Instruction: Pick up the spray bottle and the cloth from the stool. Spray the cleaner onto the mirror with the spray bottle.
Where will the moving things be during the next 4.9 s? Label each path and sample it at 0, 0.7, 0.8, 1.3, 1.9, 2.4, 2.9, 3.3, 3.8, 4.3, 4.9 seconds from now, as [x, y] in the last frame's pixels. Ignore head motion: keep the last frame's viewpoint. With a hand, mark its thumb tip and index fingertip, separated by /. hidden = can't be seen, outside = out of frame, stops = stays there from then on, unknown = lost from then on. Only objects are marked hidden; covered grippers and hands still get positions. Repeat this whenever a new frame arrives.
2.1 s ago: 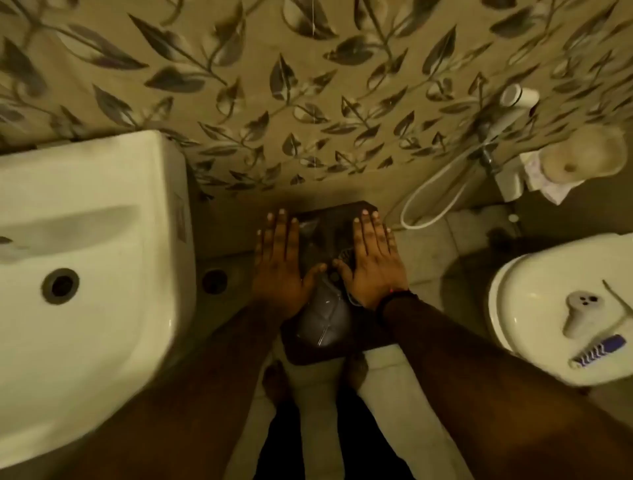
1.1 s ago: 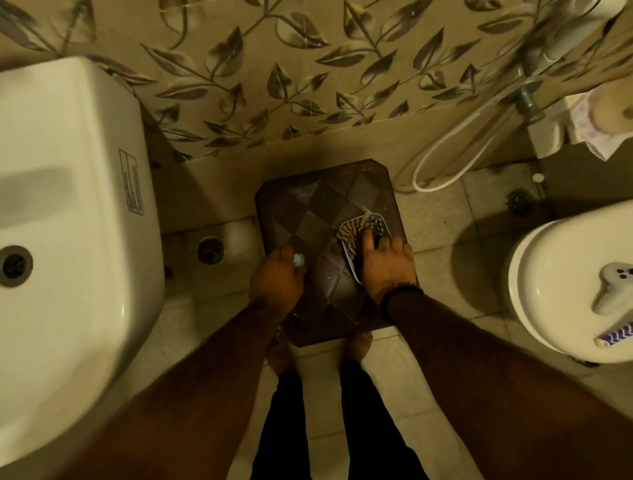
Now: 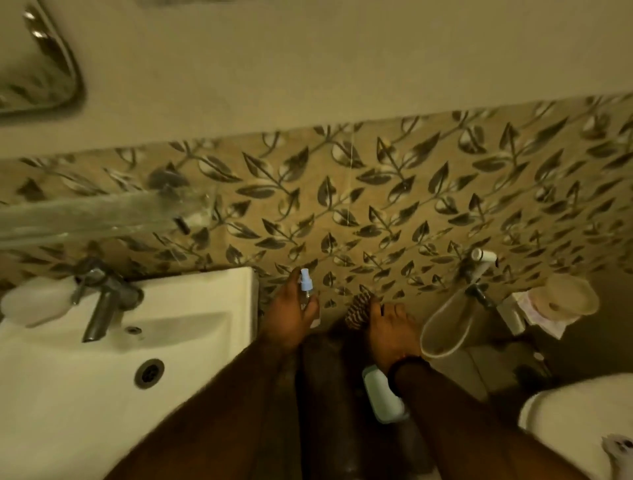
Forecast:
small clear spray bottle with blue nozzle: [308, 294] [252, 124] [235, 91] outside outside outside hidden hidden outside outside outside
brown checked cloth: [361, 310] [323, 108] [315, 76] outside outside outside outside outside outside outside outside
left hand: [315, 293]/[300, 267] [257, 129]/[246, 73] [242, 95]/[227, 32] outside outside unknown
right hand: [373, 321]/[376, 295] [338, 136]/[323, 89] [326, 96]/[316, 47] outside outside outside outside outside outside outside outside

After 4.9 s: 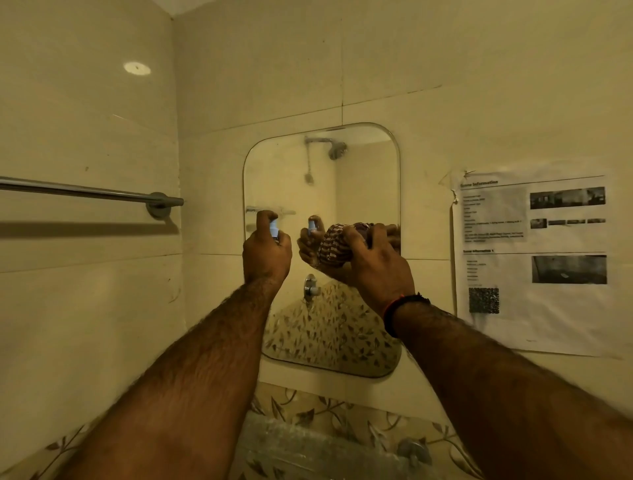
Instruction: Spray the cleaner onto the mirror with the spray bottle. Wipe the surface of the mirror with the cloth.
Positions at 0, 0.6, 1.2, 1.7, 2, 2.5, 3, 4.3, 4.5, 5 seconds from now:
small clear spray bottle with blue nozzle: [275, 236] [312, 193] [335, 201] [313, 262] [305, 290] [291, 334] [330, 352] [331, 287] [323, 269] [312, 264]
brown checked cloth: [341, 243] [359, 251] [381, 256] [372, 262] [369, 266] [365, 273] [376, 263] [368, 204] [360, 177] [357, 148]
left hand: [280, 231]/[271, 217] [319, 190]/[311, 171] [342, 198]/[336, 179] [318, 258]/[314, 244] [311, 286]/[304, 272] [296, 329]/[285, 315] [335, 348]/[328, 334] [340, 280]/[330, 263] [332, 263]/[319, 245] [322, 258]/[307, 239]
right hand: [343, 269]/[349, 230] [377, 272]/[370, 236] [398, 275]/[392, 242] [390, 279]/[382, 247] [385, 285]/[378, 250] [372, 302]/[375, 260] [396, 292]/[387, 251] [387, 221]/[383, 188] [376, 193]/[376, 158] [374, 160]/[384, 124]

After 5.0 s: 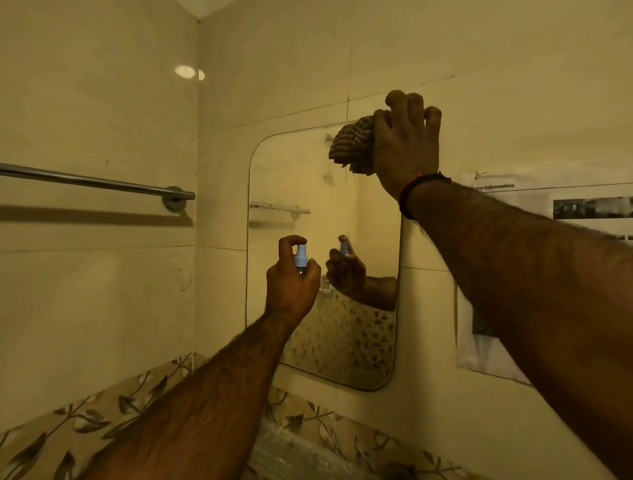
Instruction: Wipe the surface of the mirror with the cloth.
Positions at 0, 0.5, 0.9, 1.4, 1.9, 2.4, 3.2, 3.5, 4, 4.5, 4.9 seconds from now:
small clear spray bottle with blue nozzle: [302, 265] [297, 270] [302, 279] [306, 290] [299, 314] [287, 340] [274, 337] [271, 312] [278, 236] [275, 214] [267, 212]
brown checked cloth: [356, 144] [349, 148] [341, 162] [330, 223] [331, 286] [330, 356] [328, 379] [314, 326] [311, 217] [317, 152] [311, 137]
left hand: [314, 259]/[299, 239] [310, 265]/[295, 245] [314, 272]/[300, 254] [317, 284]/[303, 266] [310, 310]/[298, 290] [298, 336]/[289, 317] [285, 333]/[276, 313] [283, 307]/[273, 287] [289, 230]/[275, 211] [285, 209]/[271, 189] [278, 207]/[261, 188]
right hand: [374, 158]/[385, 119] [356, 169]/[369, 131] [356, 180]/[363, 150] [351, 253]/[352, 219] [350, 304]/[349, 282] [355, 369]/[346, 347] [345, 387]/[334, 369] [339, 334]/[329, 313] [330, 247]/[328, 214] [338, 175]/[337, 142] [329, 167]/[332, 128]

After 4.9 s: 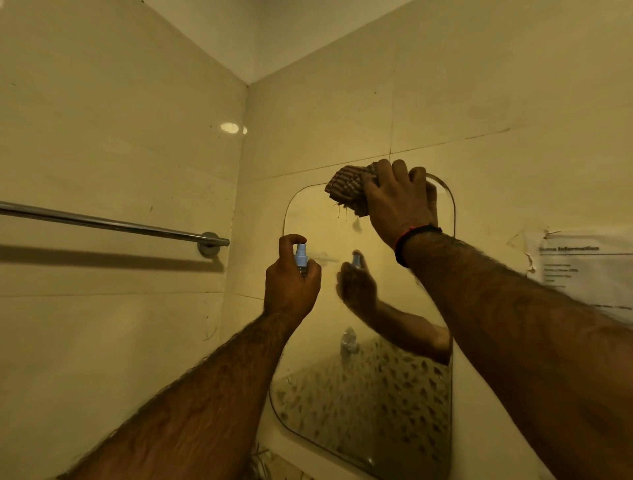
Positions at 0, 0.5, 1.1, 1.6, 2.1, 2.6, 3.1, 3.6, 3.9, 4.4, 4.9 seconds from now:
small clear spray bottle with blue nozzle: [302, 264] [287, 269] [262, 281] [258, 317] [248, 374] [247, 422] [252, 426] [268, 405] [280, 379] [281, 345] [266, 336]
brown checked cloth: [351, 188] [326, 193] [296, 198] [272, 264] [262, 343] [262, 393] [278, 440] [297, 415] [305, 368] [306, 278] [308, 217]
left hand: [314, 259]/[298, 239] [298, 265]/[283, 245] [273, 276]/[260, 257] [268, 312]/[257, 295] [257, 368]/[249, 351] [259, 416]/[248, 397] [262, 421]/[253, 400] [278, 398]/[268, 378] [291, 373]/[280, 351] [291, 339]/[282, 319] [277, 329]/[266, 311]
right hand: [369, 219]/[374, 180] [343, 216]/[346, 187] [310, 214]/[314, 196] [286, 276]/[287, 258] [277, 351]/[274, 337] [274, 406]/[269, 387] [288, 444]/[284, 428] [313, 420]/[310, 405] [324, 384]/[320, 361] [320, 296]/[320, 265] [325, 238]/[333, 211]

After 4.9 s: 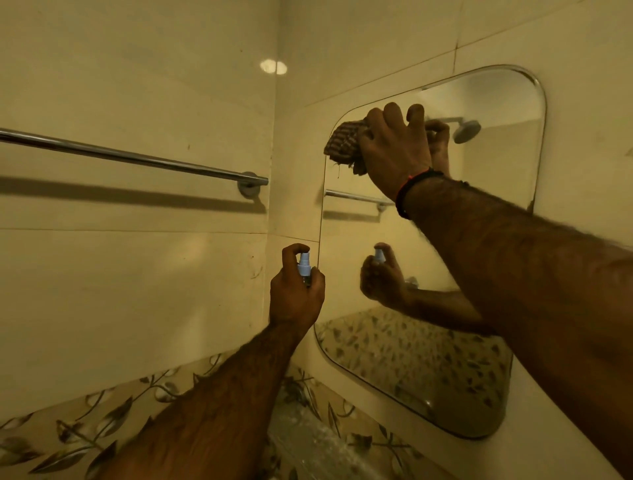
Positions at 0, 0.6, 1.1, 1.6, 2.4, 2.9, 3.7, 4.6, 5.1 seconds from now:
small clear spray bottle with blue nozzle: [305, 273] [307, 294] [310, 323] [319, 328] [327, 292] [315, 274] [303, 297] [272, 347] [286, 364]
brown checked cloth: [349, 144] [323, 239] [332, 336] [342, 385] [359, 231] [371, 165] [345, 200] [311, 326] [327, 377]
left hand: [316, 267]/[304, 248] [317, 289]/[307, 271] [320, 317]/[310, 298] [331, 322]/[320, 302] [340, 286]/[328, 265] [328, 268]/[316, 246] [315, 290]/[303, 270] [284, 340]/[272, 320] [298, 358]/[287, 337]
right hand: [368, 168]/[379, 134] [341, 256]/[339, 233] [335, 346]/[326, 318] [359, 396]/[358, 386] [377, 249]/[376, 216] [392, 182]/[392, 147] [352, 219]/[351, 181] [318, 339]/[308, 306] [337, 388]/[321, 354]

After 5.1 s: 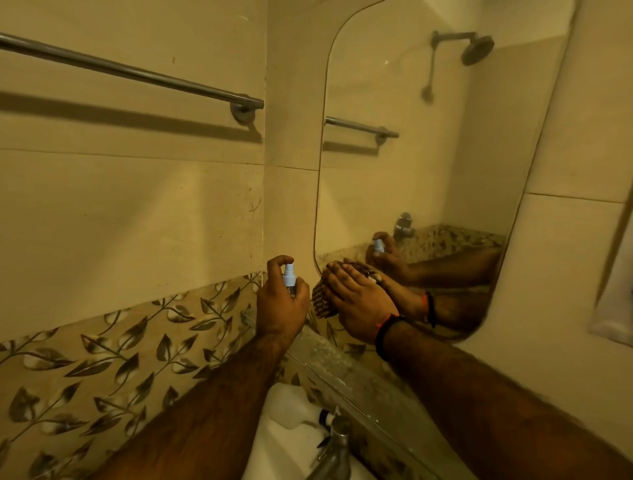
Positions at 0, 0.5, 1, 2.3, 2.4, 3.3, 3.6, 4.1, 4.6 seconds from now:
small clear spray bottle with blue nozzle: [290, 284] [315, 295] [357, 301] [399, 229] [399, 220] [369, 197] [356, 188] [337, 170] [307, 180]
brown checked cloth: [327, 296] [357, 320] [400, 344] [440, 193] [442, 166] [457, 3] [434, 6] [390, 21] [348, 38]
left hand: [301, 279]/[290, 260] [327, 289]/[316, 271] [368, 299]/[360, 277] [412, 223]/[403, 196] [413, 213]/[403, 185] [385, 191]/[370, 167] [370, 182]/[356, 159] [350, 163]/[335, 141] [318, 174]/[303, 154]
right hand: [337, 305]/[322, 277] [366, 333]/[350, 300] [422, 354]/[396, 326] [462, 219]/[455, 165] [468, 192]/[456, 136] [507, 11]/outside [475, 16]/outside [423, 37]/outside [368, 53]/[365, 7]

